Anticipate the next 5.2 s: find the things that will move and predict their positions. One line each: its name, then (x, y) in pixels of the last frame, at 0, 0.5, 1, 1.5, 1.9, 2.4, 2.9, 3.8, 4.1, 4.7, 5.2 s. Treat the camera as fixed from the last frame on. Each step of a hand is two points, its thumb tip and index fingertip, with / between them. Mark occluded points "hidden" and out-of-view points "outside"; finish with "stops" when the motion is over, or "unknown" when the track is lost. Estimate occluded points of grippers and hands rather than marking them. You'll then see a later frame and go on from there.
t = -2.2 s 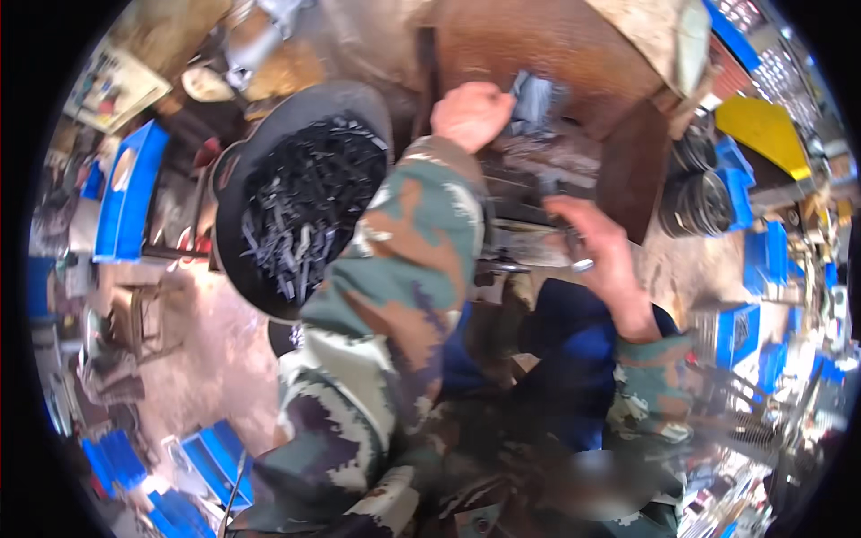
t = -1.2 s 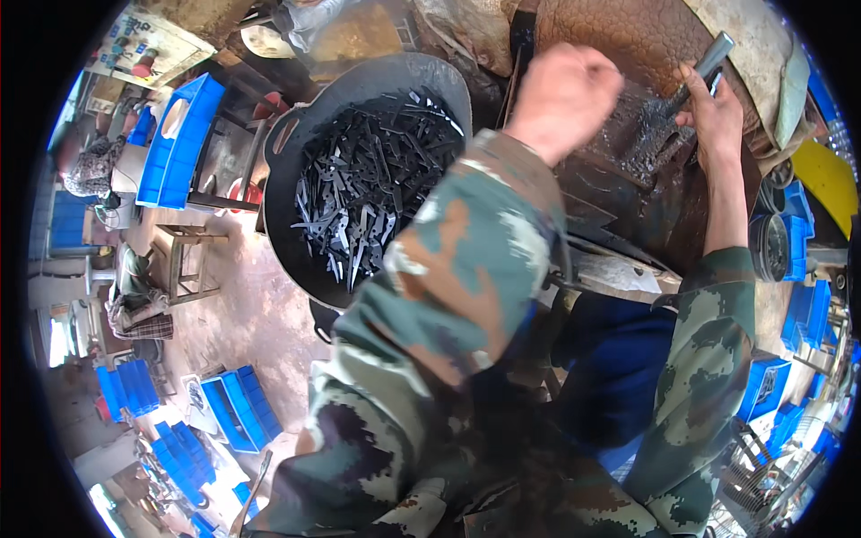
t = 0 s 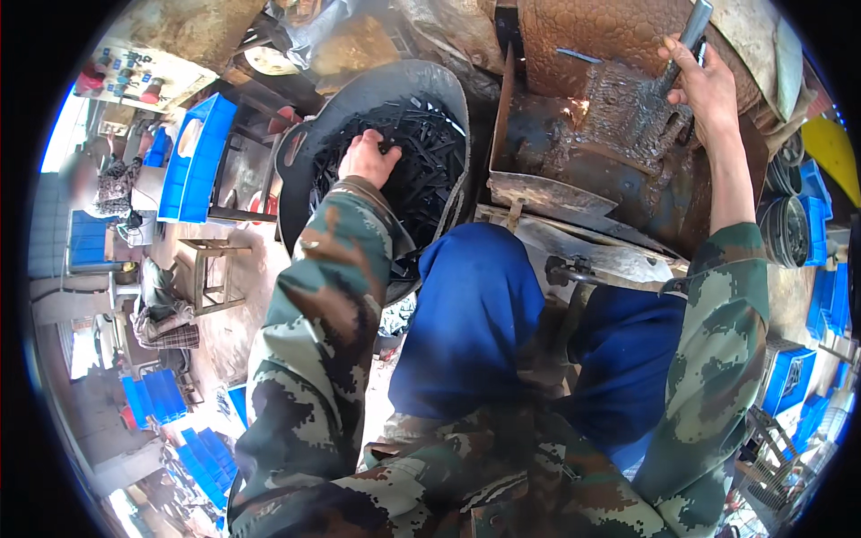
rusty clamp jig with steel lever: (648, 105) (646, 101) (652, 110) (652, 111) (652, 125) (648, 121) (659, 120) (650, 100) (650, 100) (648, 103) (653, 152)
dark metal plier blank: (700, 56) (696, 50) (686, 48) (677, 46) (669, 45) (663, 43) (675, 49) (696, 62) (697, 62) (693, 57) hidden
dark metal plier blank: hidden hidden (398, 113) (680, 20) (618, 41) (605, 32) (641, 39) (601, 20) (597, 18) (582, 9) (620, 35)
dark metal plier blank: hidden hidden (381, 116) (628, 9) (566, 32) (553, 24) (594, 31) (591, 25) (588, 23) (569, 14) (604, 35)
left hand: (394, 150)/(378, 138) (361, 157)/(349, 148) (391, 122)/(398, 106) (642, 14)/(650, 14) (574, 51)/(581, 48) (564, 48)/(568, 49) (604, 51)/(604, 53) (597, 44)/(595, 50) (599, 42)/(595, 47) (581, 35)/(580, 41) (615, 55)/(607, 64)
right hand: (668, 40)/(668, 40) (663, 35)/(663, 36) (663, 35)/(666, 41) (657, 43)/(663, 51) (651, 39)/(662, 48) (651, 42)/(661, 47) (656, 40)/(667, 47) (666, 39)/(669, 39) (666, 38)/(669, 42) (663, 38)/(667, 40) (670, 168)/(670, 155)

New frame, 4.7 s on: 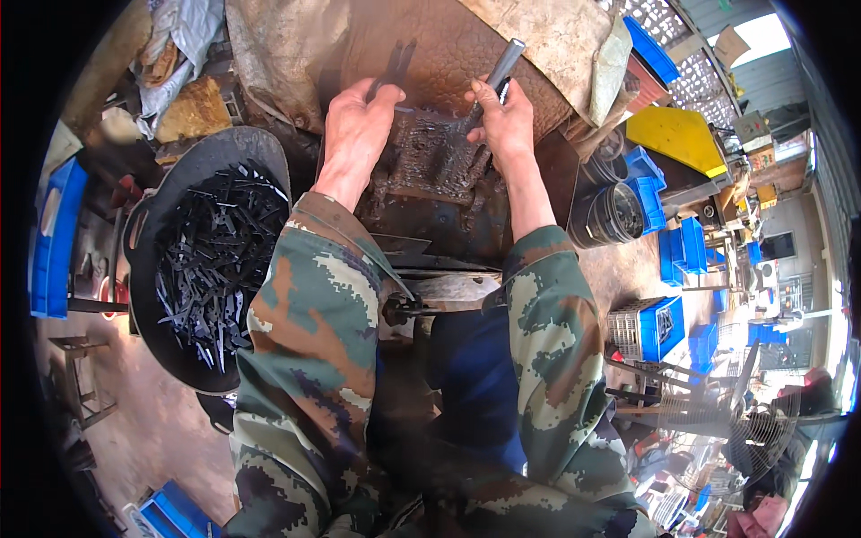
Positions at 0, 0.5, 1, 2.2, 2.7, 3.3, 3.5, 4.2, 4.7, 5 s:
rusty clamp jig with steel lever: (453, 145) (455, 191) (452, 237) (453, 239) (453, 239) (453, 239) (453, 239) (456, 227) (455, 162) (454, 157)
dark metal plier blank: (500, 94) hidden hidden (508, 196) (518, 188) (518, 214) (519, 233) (511, 161) (505, 115) hidden
dark metal plier blank: (409, 112) (409, 112) (409, 112) (478, 177) (490, 190) (496, 191) (512, 223) (510, 153) (508, 109) hidden
dark metal plier blank: (396, 74) (427, 94) (423, 172) (428, 180) (437, 182) (439, 190) (406, 119) stops
dark metal plier blank: (386, 74) (415, 90) (411, 166) (412, 170) (417, 174) (420, 165) (402, 143) (378, 120) (379, 101) (406, 108)
left hand: (394, 94)/(394, 98) (424, 108)/(417, 116) (403, 177)/(397, 167) (400, 182)/(406, 183) (401, 184)/(412, 179) (405, 171)/(406, 167) (395, 152)/(385, 149) (378, 134)/(378, 141) (382, 115)/(386, 116) (405, 125)/(410, 131)
right hand: (473, 83)/(478, 83) (475, 199)/(475, 188) (462, 286)/(439, 269) (497, 164)/(483, 161) (516, 164)/(491, 152) (530, 172)/(502, 159) (523, 186)/(505, 189) (458, 283)/(447, 258) (475, 102)/(480, 103) (475, 82)/(477, 86)

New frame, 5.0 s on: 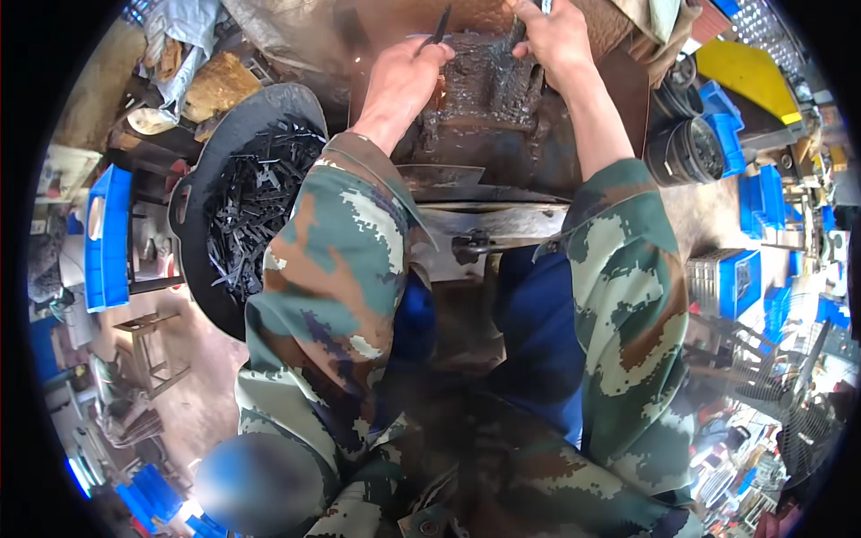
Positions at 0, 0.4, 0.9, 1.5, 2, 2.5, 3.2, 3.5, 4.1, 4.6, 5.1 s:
rusty clamp jig with steel lever: (504, 78) (514, 85) (506, 94) (511, 91) (500, 72) (503, 70) (515, 62) (501, 73) stops
dark metal plier blank: (439, 32) (457, 87) (435, 119) (426, 251) (456, 260) (562, 166) (485, 39) (462, 30) (433, 40) stops
left hand: (439, 49)/(448, 56) (454, 106)/(457, 115) (431, 139)/(445, 141) (417, 265)/(421, 276) (440, 277)/(445, 279) (554, 182)/(559, 182) (482, 57)/(490, 69) (454, 47)/(467, 58) (434, 55)/(445, 63) (428, 58)/(440, 67) (427, 58)/(439, 67)

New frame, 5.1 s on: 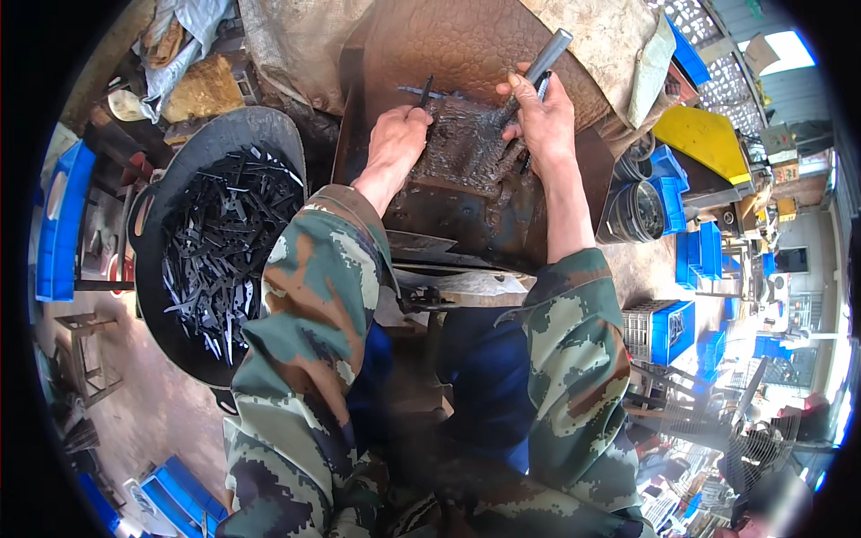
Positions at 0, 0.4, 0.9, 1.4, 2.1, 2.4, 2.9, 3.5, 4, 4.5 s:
rusty clamp jig with steel lever: (486, 140) (485, 140) (492, 142) (473, 227) stops
dark metal plier blank: (531, 102) (533, 101) (543, 115) (537, 147) (528, 191) (531, 190) (551, 196) (574, 220) (553, 241) (553, 242)
dark metal plier blank: (535, 98) (537, 97) (547, 111) (539, 144) (528, 191) (531, 190) (551, 196) (574, 220) (553, 241) (553, 242)
dark metal plier blank: (428, 93) (428, 93) (428, 93) (428, 93) (484, 143) (500, 149) (527, 192) (555, 205) (519, 215) (517, 207)
dark metal plier blank: (424, 97) (425, 99) (435, 73) (453, 121) (464, 129) (482, 139) (458, 169) (464, 179) stops
left hand: (416, 113)/(423, 122) (417, 113)/(423, 123) (432, 91)/(434, 96) (449, 133)/(437, 137) (461, 144)/(462, 155) (484, 146)/(486, 156) (432, 170)/(439, 171) (441, 170)/(451, 162) (421, 160)/(422, 152) (416, 152)/(414, 144)
right hand: (511, 76)/(517, 70) (511, 77)/(517, 70) (516, 93)/(520, 85) (492, 292)/(465, 279) (514, 156)/(506, 150) (523, 145)/(514, 138) (555, 164)/(529, 149) (591, 189)/(562, 166) (555, 194)/(527, 185) (556, 201)/(538, 183)

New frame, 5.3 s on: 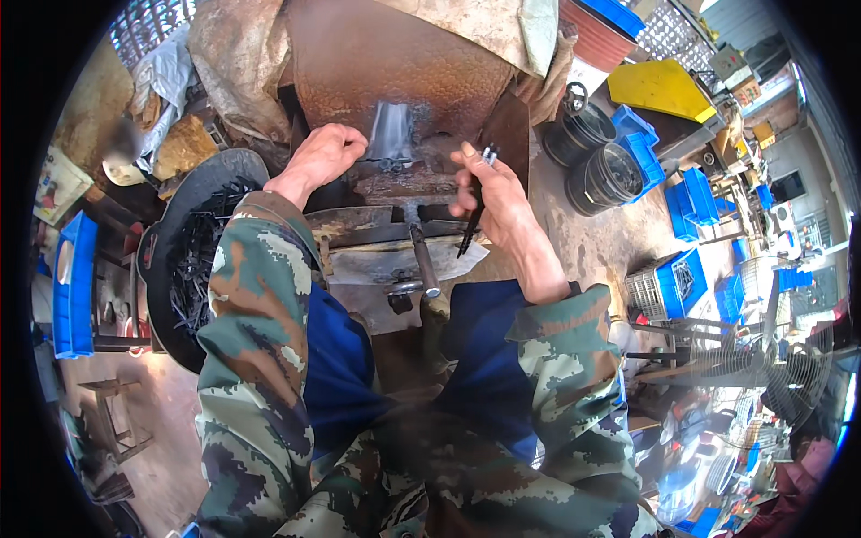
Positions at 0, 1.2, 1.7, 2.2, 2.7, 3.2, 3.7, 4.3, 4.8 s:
rusty clamp jig with steel lever: (409, 202) (403, 144) (423, 132) (416, 124) (415, 127) (421, 125) (409, 130) (410, 129) (415, 126)
pair of dark metal plier blanks: hidden hidden hidden hidden hidden (201, 273) (190, 263) (217, 236) (204, 211)
left hand: (358, 147)/(360, 144) (358, 107)/(362, 104) (380, 109)/(379, 108) (216, 187)/(219, 179) (207, 281)/(208, 255) (205, 284)/(206, 270) (195, 270)/(195, 262) (214, 227)/(217, 229) (192, 191)/(204, 186)
right hand: (468, 151)/(459, 161) (409, 89)/(419, 88) (422, 57)/(427, 58) stops

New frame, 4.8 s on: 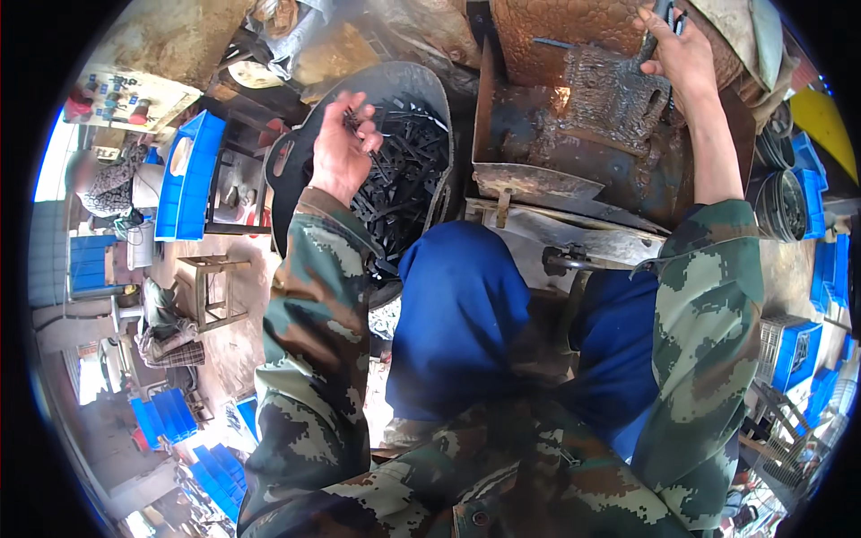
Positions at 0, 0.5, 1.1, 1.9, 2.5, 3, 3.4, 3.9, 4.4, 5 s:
rusty clamp jig with steel lever: (630, 89) (626, 90) (627, 93) (632, 95) (632, 97) (648, 106) (640, 106) (639, 156) (623, 182) (618, 183)
dark metal plier blank: (554, 43) (554, 43) (554, 43) (554, 43) (554, 43) (554, 43) (554, 43) (554, 43) (554, 43) (627, 93)
pair of dark metal plier blanks: (355, 124) (415, 150) (429, 104) (597, 51) (615, 49) (632, 44) (620, 32) (590, 45) (587, 104) (612, 78)
left hand: (341, 101)/(358, 97) (407, 120)/(445, 117) (433, 92)/(465, 82) (621, 68)/(618, 68) (614, 61)/(603, 60) (630, 58)/(620, 70) (619, 48)/(612, 58) (592, 62)/(581, 70) (574, 114)/(572, 106) (624, 94)/(627, 106)
right hand: (647, 11)/(651, 16) (643, 11)/(641, 11) (637, 10)/(636, 10) (632, 12)/(634, 13) (636, 11)/(640, 15) (655, 17)/(654, 13) (648, 15)/(648, 21) (636, 209)/(637, 186) (632, 244)/(618, 221) (669, 98)/(658, 93)

